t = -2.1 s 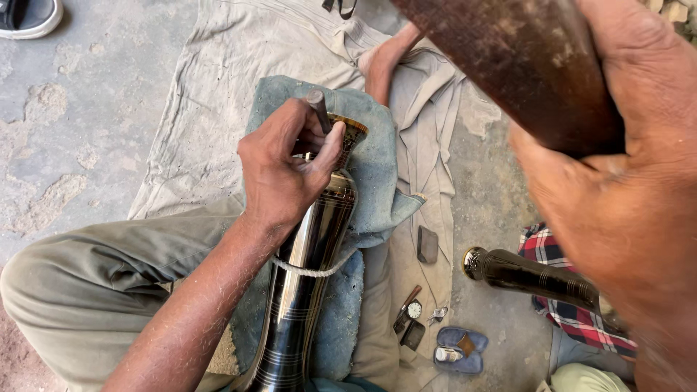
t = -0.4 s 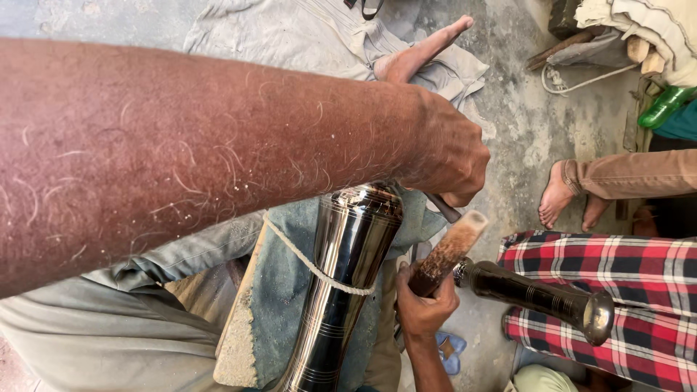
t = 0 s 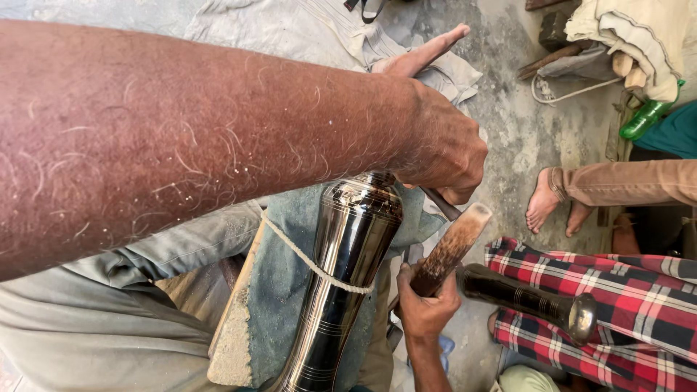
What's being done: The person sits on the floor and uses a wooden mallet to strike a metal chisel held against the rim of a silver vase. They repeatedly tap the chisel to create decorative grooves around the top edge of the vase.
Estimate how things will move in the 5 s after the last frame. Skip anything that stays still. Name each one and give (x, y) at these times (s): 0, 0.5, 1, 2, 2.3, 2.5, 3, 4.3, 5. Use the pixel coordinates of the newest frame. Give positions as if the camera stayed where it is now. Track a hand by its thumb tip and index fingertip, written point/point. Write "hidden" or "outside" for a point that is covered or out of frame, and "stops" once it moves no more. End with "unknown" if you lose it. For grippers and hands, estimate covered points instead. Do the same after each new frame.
metal chisel: (438, 201) (443, 196) (447, 186) (462, 161) (400, 86) (234, 194) (277, 225) (411, 183) (410, 190)
wooden mallet stick: (441, 259) (478, 284) (490, 251) (615, 291) (436, 313) (383, 327) (384, 303) (420, 279) (420, 293)
left hand: (405, 31)/(449, 24) (512, 97)/(538, 107) (421, 172)/(434, 187) (422, 165)/(454, 160) (364, 145)/(377, 96) (255, 223)/(257, 193) (289, 256)/(293, 220) (388, 150)/(381, 151) (396, 176)/(403, 178)
right hand: (408, 269)/(421, 267) (417, 276)/(435, 273) (439, 275)/(452, 273) (510, 264)/(530, 262) (408, 327)/(418, 321) (387, 337)/(402, 317) (326, 350)/(301, 284) (364, 299)/(390, 270) (368, 302)/(392, 281)

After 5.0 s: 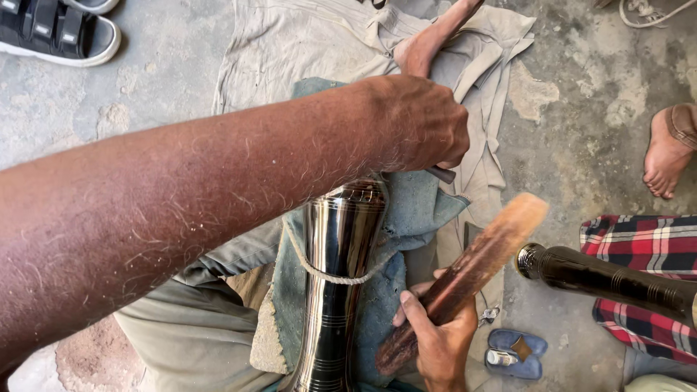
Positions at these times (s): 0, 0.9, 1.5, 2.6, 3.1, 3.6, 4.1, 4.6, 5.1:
metal chisel: (436, 171) (457, 167) (454, 158) (447, 142) (446, 141) (438, 133) (443, 130) (376, 110) (280, 217)
wooden mallet stick: (463, 281) (486, 267) (531, 259) (546, 226) (632, 233) (590, 210) (688, 215) (552, 216) (478, 260)
shiny silver vase: (335, 274) (335, 274) (335, 274) (335, 274) (335, 274) (335, 274) (335, 274) (335, 274) (348, 265)
left hand: (416, 158)/(428, 159) (446, 128)/(433, 147) (440, 118)/(423, 147) (415, 139)/(458, 142) (416, 143)/(457, 138) (412, 148)/(456, 126) (416, 148)/(459, 122) (379, 118)/(391, 84) (297, 239)/(289, 209)
right hand: (412, 294)/(438, 271) (428, 294)/(447, 274) (452, 280)/(472, 273) (498, 269)/(522, 254) (529, 249)/(554, 242) (549, 244)/(572, 232) (583, 221)/(605, 222) (531, 260)/(545, 251) (377, 346)/(406, 276)

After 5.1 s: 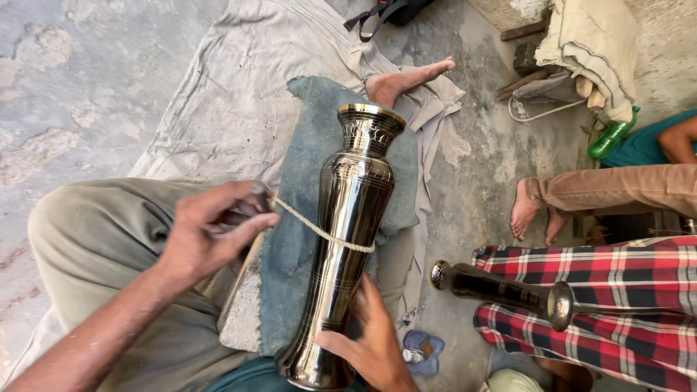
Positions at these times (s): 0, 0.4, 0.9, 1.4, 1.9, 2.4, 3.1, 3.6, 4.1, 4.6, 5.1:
metal chisel: (259, 198) (315, 183) (416, 143) (398, 164) (402, 150) (399, 152) (404, 156) (407, 163) (415, 170) (417, 176) (253, 95)
wooden mallet stick: (422, 263) (376, 288) (359, 315) (443, 242) (480, 235) (441, 220) (474, 227) (436, 239) (482, 261) (515, 291) (374, 302)
left hand: (273, 223)/(271, 192) (322, 208)/(323, 175) (397, 158)/(427, 138) (387, 139)/(387, 148) (384, 131)/(409, 134) (383, 131)/(391, 136) (390, 129)/(426, 143) (386, 158)/(431, 163) (391, 168)/(430, 175) (388, 169)/(424, 182) (260, 122)/(260, 92)
right hand: (324, 338)/(354, 276) (323, 337)/(301, 275) (345, 346)/(372, 299) (384, 268)/(409, 241) (432, 246)/(447, 234) (408, 250)/(419, 234) (420, 248)/(432, 245) (400, 268)/(415, 254) (422, 268)/(441, 262) (435, 275)/(446, 276) (358, 337)/(370, 306)

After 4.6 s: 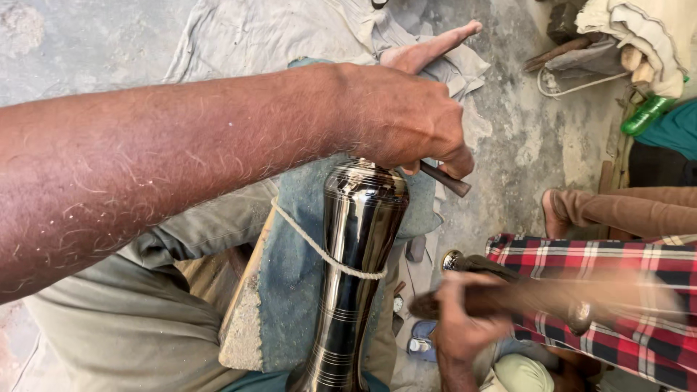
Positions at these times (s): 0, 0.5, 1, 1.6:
metal chisel: (438, 175) (245, 88) (331, 138) (378, 104)
wooden mallet stick: (539, 298) (385, 299) (379, 292) (505, 284)
shiny silver vase: (351, 270) (351, 270) (340, 258) (332, 262)
left hand: (405, 166)/(445, 182) (255, 121)/(254, 84) (345, 169)/(337, 141) (394, 126)/(363, 123)
right hand: (451, 274)/(462, 275) (367, 334)/(380, 300) (320, 338)/(327, 292) (461, 324)/(477, 264)

